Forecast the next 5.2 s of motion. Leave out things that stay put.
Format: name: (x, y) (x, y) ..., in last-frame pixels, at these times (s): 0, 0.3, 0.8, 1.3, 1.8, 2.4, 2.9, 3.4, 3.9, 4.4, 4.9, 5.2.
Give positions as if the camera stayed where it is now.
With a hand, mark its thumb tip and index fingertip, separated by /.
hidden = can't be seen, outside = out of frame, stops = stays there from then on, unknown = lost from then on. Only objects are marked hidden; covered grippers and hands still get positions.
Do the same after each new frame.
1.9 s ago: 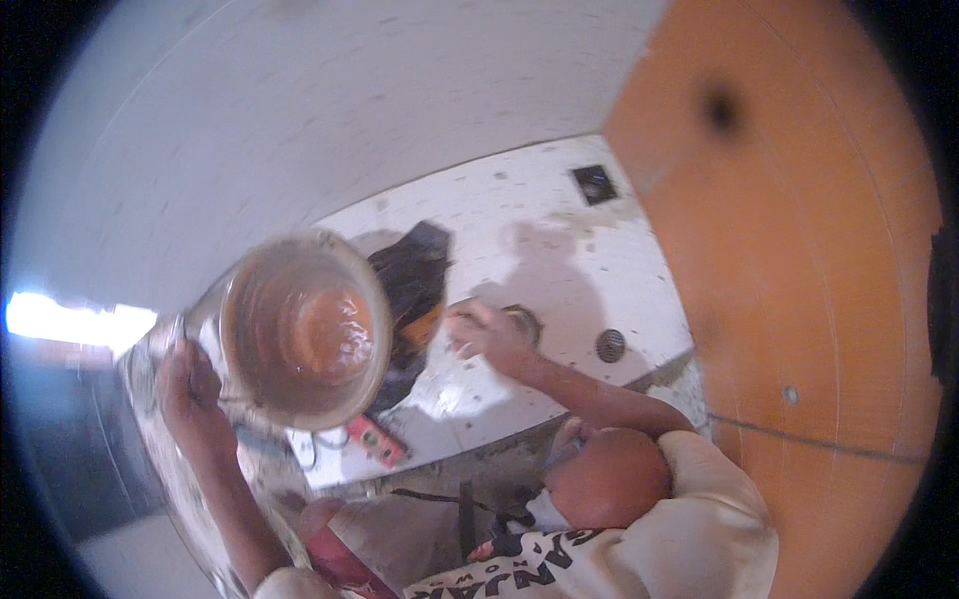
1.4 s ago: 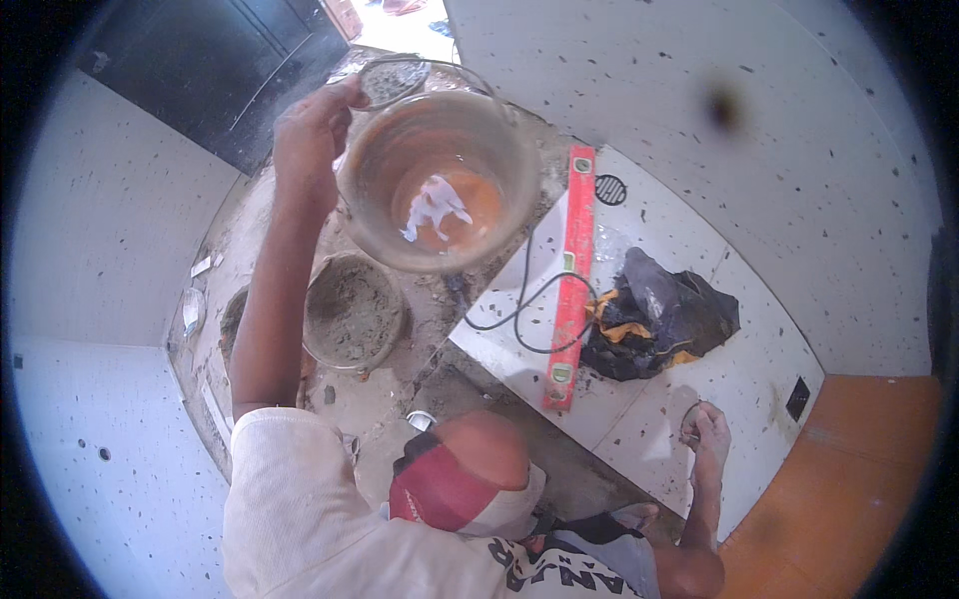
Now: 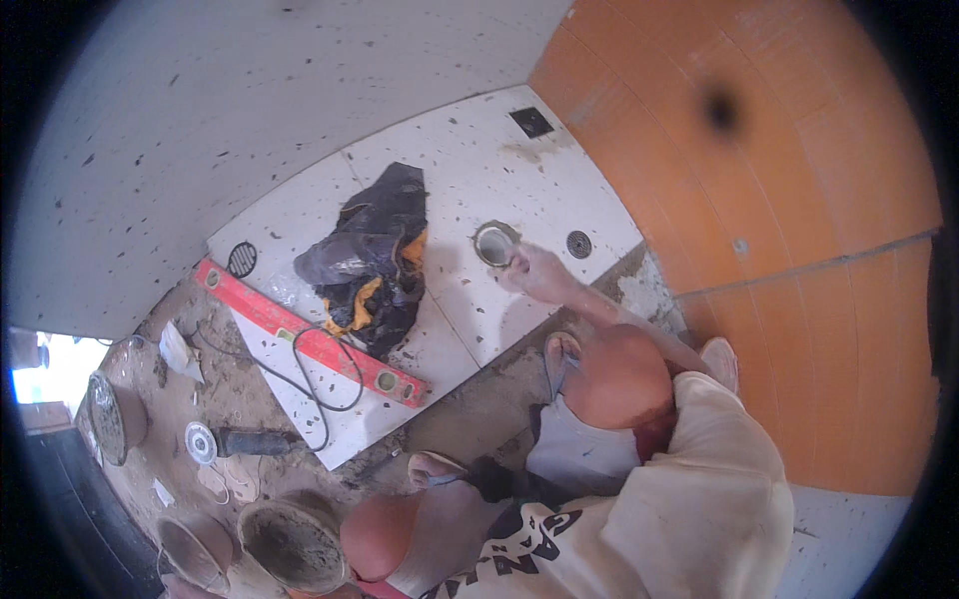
round black mesh drain strainer: (578, 244) (586, 247) (577, 251) (601, 232) (598, 230) (550, 132) (538, 127) (536, 128) (536, 128) (535, 128) (541, 121) (541, 121)
left hand: (154, 542)/(158, 555) (150, 476)/(139, 488) (337, 284)/(320, 245) (399, 271)/(370, 240) (397, 270)/(371, 245) stops
right hand: (512, 276)/(515, 257) (581, 259)/(590, 229) (576, 265)/(580, 239) (603, 236)/(607, 217) (593, 243)/(604, 220) (545, 139)/(554, 128) (544, 120)/(545, 120) (547, 124)/(546, 122) (546, 127)/(545, 125) (536, 133)/(539, 123) (533, 148)/(534, 140) (511, 229)/(506, 219)

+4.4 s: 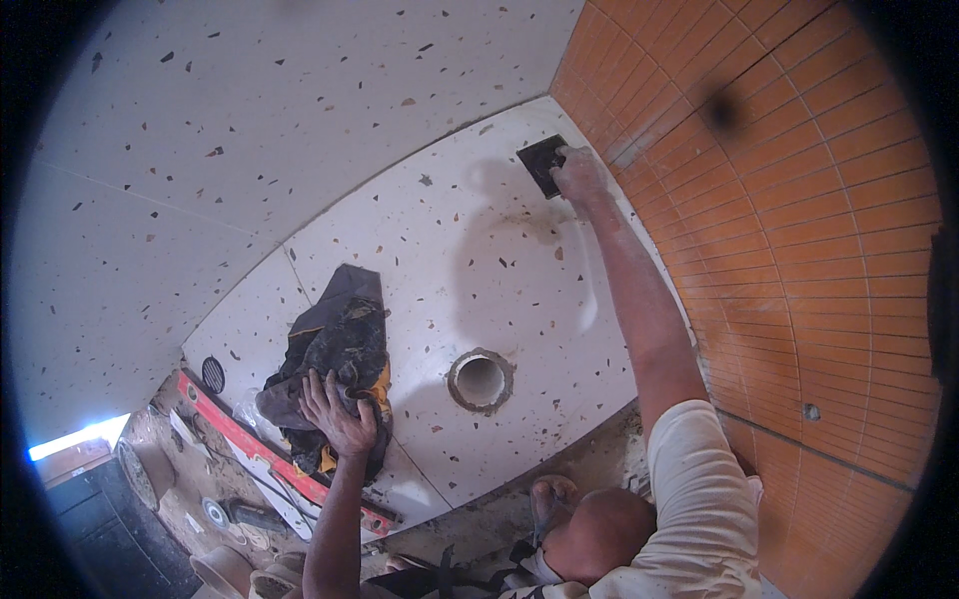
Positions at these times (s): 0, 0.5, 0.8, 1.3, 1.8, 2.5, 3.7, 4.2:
round black slotted drain cover: (213, 374) (213, 374) (213, 374) (213, 374) (223, 360) (276, 348) (554, 158) (546, 161)
left hand: (362, 399)/(327, 373) (363, 399)/(329, 372) (365, 397)/(332, 370) (270, 359)/(247, 353) (226, 369)/(225, 372) (282, 348)/(289, 348) (338, 380)/(310, 371) (342, 384)/(316, 371)
right hand: (554, 169)/(560, 151) (540, 214)/(544, 195) (495, 354)/(492, 335) (515, 388)/(517, 375) (533, 410)/(530, 393) (425, 377)/(420, 320) (541, 180)/(569, 151) (537, 177)/(562, 150)

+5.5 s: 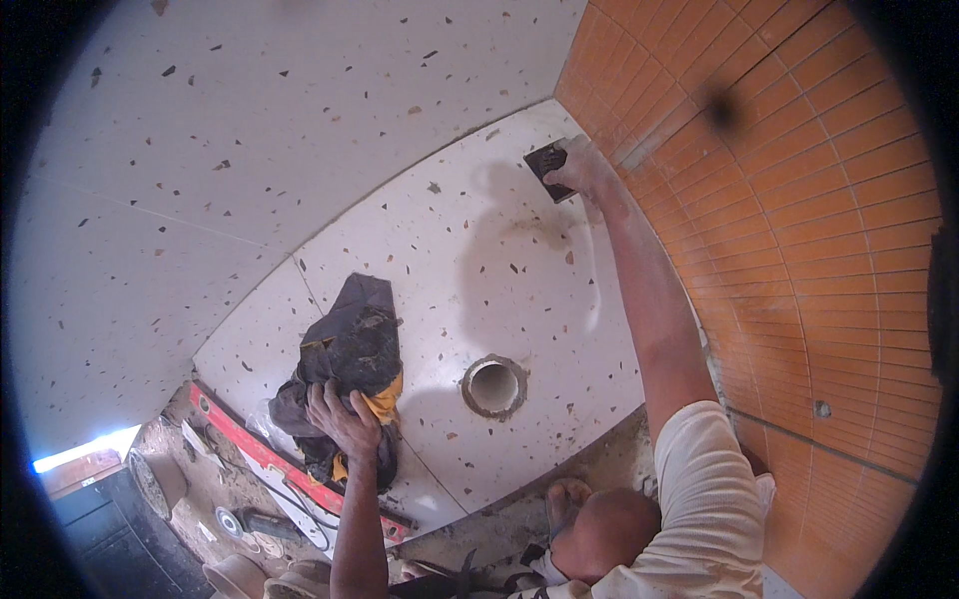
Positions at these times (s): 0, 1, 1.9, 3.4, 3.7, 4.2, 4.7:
right hand: (552, 183)/(559, 153) (556, 183)/(568, 147) (558, 181)/(569, 147) (575, 184)/(586, 168) (560, 184)/(554, 146) stops

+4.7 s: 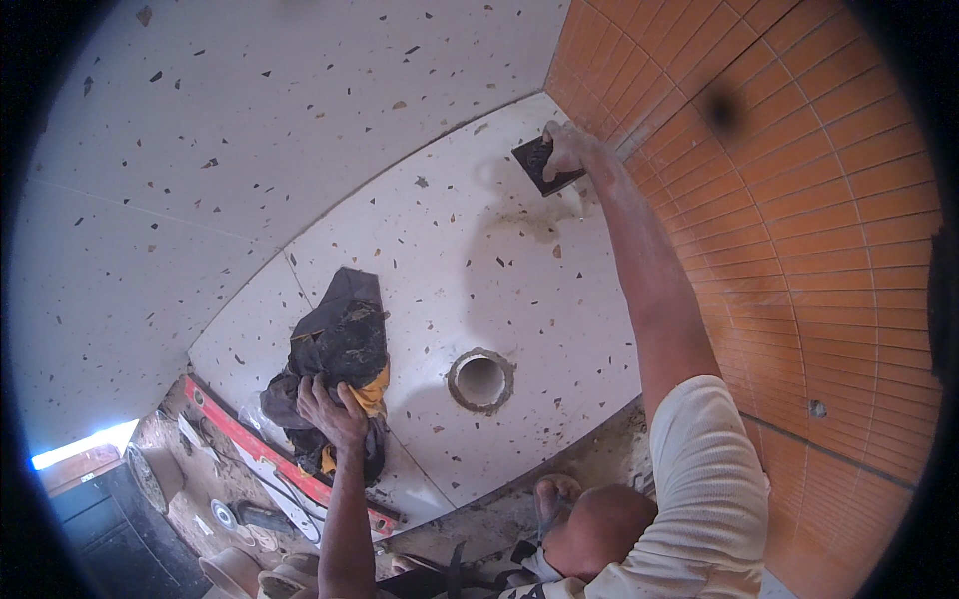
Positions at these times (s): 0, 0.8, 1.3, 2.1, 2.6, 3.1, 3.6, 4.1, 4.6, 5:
right hand: (554, 178)/(551, 139) (559, 160)/(558, 138) (556, 169)/(559, 150) (559, 171)/(562, 156) (560, 174)/(562, 155) (558, 175)/(562, 156) (557, 174)/(562, 154) (557, 173)/(563, 152) (561, 172)/(564, 155) (554, 169)/(542, 136)

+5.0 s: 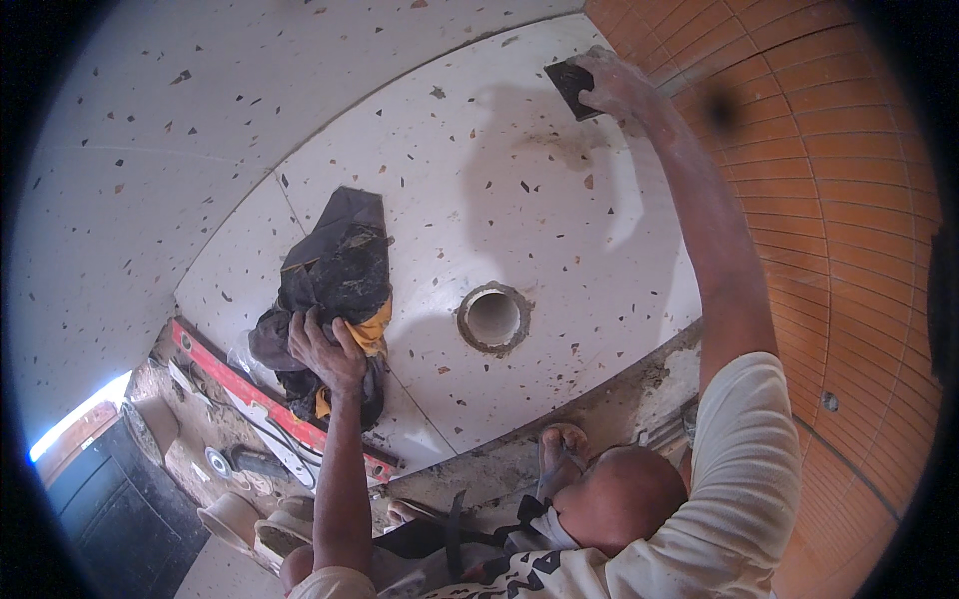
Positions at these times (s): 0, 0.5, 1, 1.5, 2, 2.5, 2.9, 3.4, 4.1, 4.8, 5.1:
dark gray and yellow cloth: (330, 299) (330, 299) (330, 299) (330, 299) (330, 299) (330, 299) (330, 299) (330, 299) (330, 299) (327, 326) (298, 378)
left hand: (338, 320)/(312, 310) (338, 320)/(311, 310) (338, 321)/(313, 310) (337, 320)/(312, 309) (336, 322)/(310, 311) (338, 320)/(312, 309) (339, 319)/(312, 308) (337, 320)/(311, 310) (341, 313)/(316, 304) (264, 302)/(267, 308) (228, 347)/(243, 362)
right hand: (587, 93)/(577, 58) (591, 96)/(578, 60) (589, 96)/(585, 63) (587, 95)/(581, 68) (591, 95)/(571, 72) (603, 84)/(586, 65) (593, 91)/(591, 71) (597, 92)/(580, 69) (557, 175)/(554, 145) (497, 378)/(489, 341) (428, 424)/(435, 348)

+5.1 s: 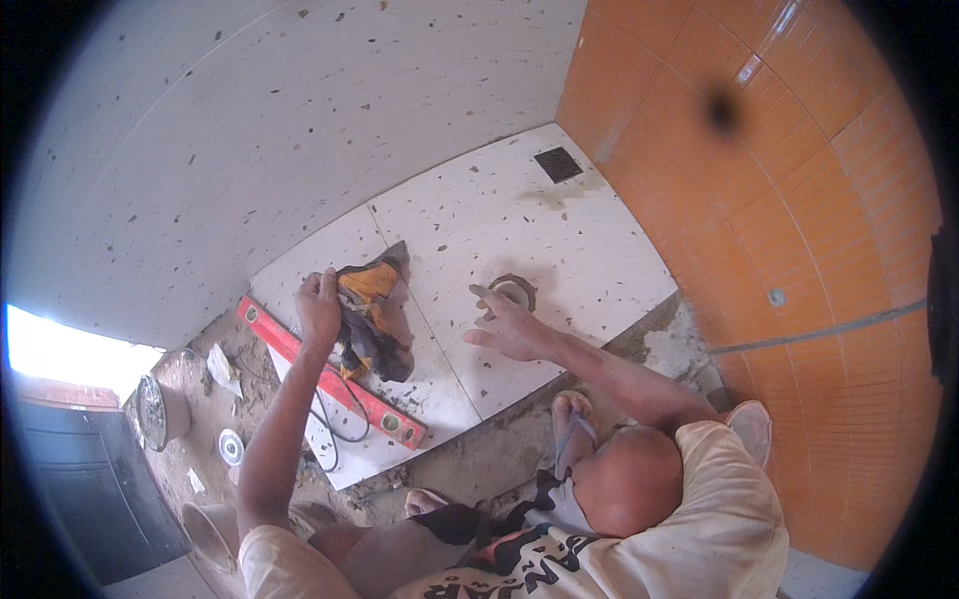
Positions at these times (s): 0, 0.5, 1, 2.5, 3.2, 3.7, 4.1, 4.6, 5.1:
dark gray and yellow cloth: (372, 314) (408, 356) (583, 148) (553, 217) (556, 208) (475, 206) (422, 252) (435, 353) (469, 424)
left hand: (331, 272)/(333, 292) (370, 310)/(385, 310) (381, 309)/(371, 302) (398, 297)/(380, 282) (399, 297)/(380, 284) (401, 298)/(380, 284) (396, 298)/(378, 280) (366, 281)/(356, 270) (475, 404)/(487, 370)
right hand: (470, 339)/(477, 291) (402, 357)/(392, 337) (589, 132)/(592, 112) (542, 220)/(552, 201) (547, 215)/(564, 191) (458, 224)/(464, 192) (413, 278)/(404, 249) (434, 383)/(421, 368) (525, 389)/(527, 376)

